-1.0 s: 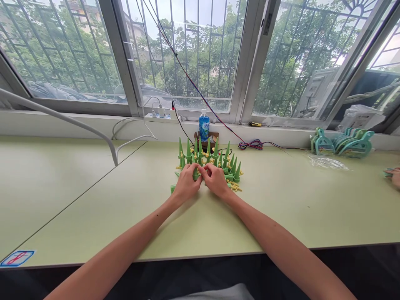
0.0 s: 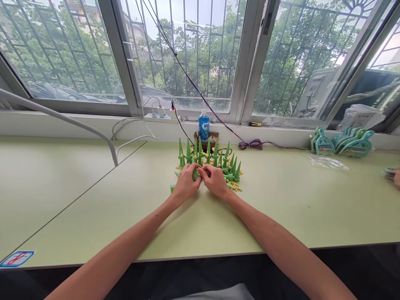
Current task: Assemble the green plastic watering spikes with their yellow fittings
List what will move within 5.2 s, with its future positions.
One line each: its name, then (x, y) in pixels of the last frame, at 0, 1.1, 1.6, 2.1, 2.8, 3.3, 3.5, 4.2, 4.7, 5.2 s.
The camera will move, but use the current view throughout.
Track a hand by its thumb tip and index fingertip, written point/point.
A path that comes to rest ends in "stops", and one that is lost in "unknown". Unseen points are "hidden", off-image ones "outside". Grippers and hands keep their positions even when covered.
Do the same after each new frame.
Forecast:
left hand: (200, 174)/(202, 170) (200, 176)/(201, 172) (199, 176)/(199, 171) (200, 176)/(201, 171) (200, 175)/(200, 169) (201, 176)/(201, 171) (202, 177)/(201, 171) (202, 178)/(202, 172) (203, 177)/(203, 171) (205, 179)/(209, 176)
right hand: (199, 169)/(202, 176) (199, 168)/(202, 177) (199, 170)/(198, 173) (201, 168)/(203, 176) (202, 169)/(202, 175) (202, 169)/(205, 178) (202, 169)/(206, 179) (202, 169)/(206, 180) (202, 166)/(206, 177) (207, 163)/(205, 170)

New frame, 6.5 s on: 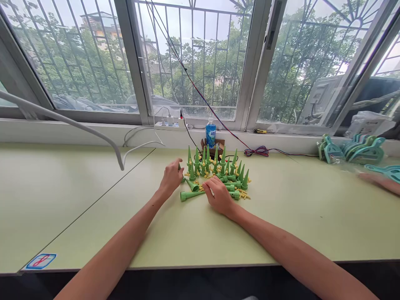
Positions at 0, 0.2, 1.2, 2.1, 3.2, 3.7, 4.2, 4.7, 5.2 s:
green plastic watering spike: (192, 185) (192, 185) (196, 184) (198, 180) (199, 175) (205, 178) (207, 177) (208, 173) (207, 172)
left hand: (183, 168)/(184, 162) (186, 168)/(186, 160) (201, 182)/(197, 190) (200, 174)/(194, 185) (198, 167)/(197, 174) (205, 174)/(205, 177) (207, 177)/(209, 176) (207, 177)/(207, 176) (206, 177)/(205, 176)
right hand: (204, 185)/(206, 193) (204, 186)/(205, 193) (204, 193)/(202, 190) (204, 190)/(203, 187) (195, 194)/(194, 194) (194, 195)/(197, 195) (196, 195)/(194, 190) (198, 191)/(195, 191) (198, 191)/(194, 187)

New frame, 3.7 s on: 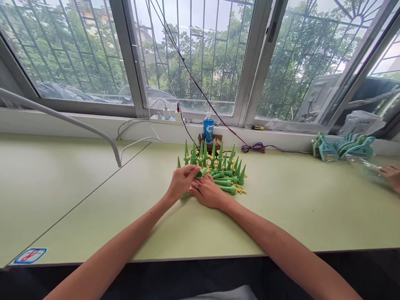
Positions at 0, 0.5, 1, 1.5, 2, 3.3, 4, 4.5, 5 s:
green plastic watering spike: (201, 172) (204, 172) (205, 167) (204, 167) (204, 167) (204, 167) (203, 165) (198, 167) (195, 166)
right hand: (190, 190)/(193, 190) (191, 190)/(190, 185) (194, 186)/(191, 186) (194, 186)/(190, 182) (193, 188)/(192, 188) (199, 183)/(194, 188) (199, 181)/(194, 187) (201, 182)/(198, 189) (198, 183)/(194, 185)

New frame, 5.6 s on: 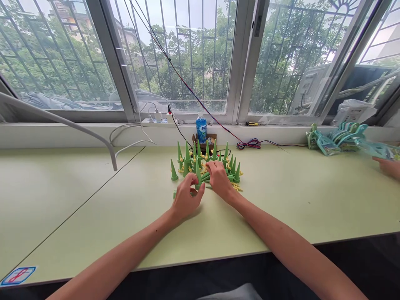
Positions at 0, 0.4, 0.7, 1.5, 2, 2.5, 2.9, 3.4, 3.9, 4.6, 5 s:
green plastic watering spike: (198, 177) (197, 171) (194, 169) (192, 171) (193, 171) (193, 172) (192, 172) (192, 172) (194, 172) (196, 171) (197, 176)
small yellow valve fitting: hidden (205, 167) (203, 169) (199, 173) (199, 174) (199, 175) (198, 175) (200, 176) (200, 176) stops
left hand: (203, 185)/(197, 186) (203, 181)/(195, 181) (200, 177)/(192, 174) (199, 177)/(193, 170) (200, 177)/(194, 170) (201, 178)/(195, 171) (200, 177)/(193, 170) (200, 178)/(193, 170) (201, 179)/(195, 170) (199, 177)/(197, 174) (198, 178)/(198, 178)
right hand: (210, 170)/(203, 168) (208, 168)/(202, 168) (206, 169)/(202, 171) (202, 173)/(199, 178) (202, 174)/(200, 180) (202, 173)/(205, 184) (201, 173)/(203, 181) (201, 175)/(202, 182) (201, 173)/(205, 182) (204, 171)/(206, 179) (202, 172)/(207, 182)

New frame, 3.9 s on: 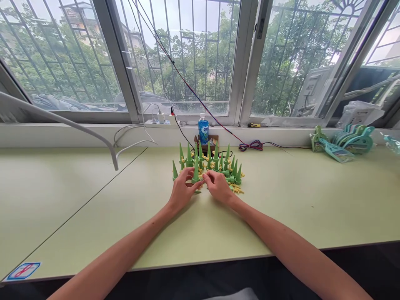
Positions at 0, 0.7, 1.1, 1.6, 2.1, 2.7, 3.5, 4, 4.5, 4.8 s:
green plastic watering spike: (196, 172) (197, 171) (199, 176) (199, 175) (200, 179) (198, 175) (197, 180) (199, 174) (200, 176) (204, 177)
small yellow valve fitting: (202, 177) (204, 175) (205, 176) (206, 172) (205, 175) (204, 174) (205, 174) (206, 174) (206, 175) (208, 171)
left hand: (203, 180)/(197, 171) (201, 178)/(199, 175) (200, 179)/(200, 178) (197, 173)/(195, 175) (200, 177)/(197, 171) (198, 175)/(193, 171) (196, 174)/(200, 186) (204, 181)/(201, 185) (204, 181)/(203, 182) (198, 171)/(197, 174)

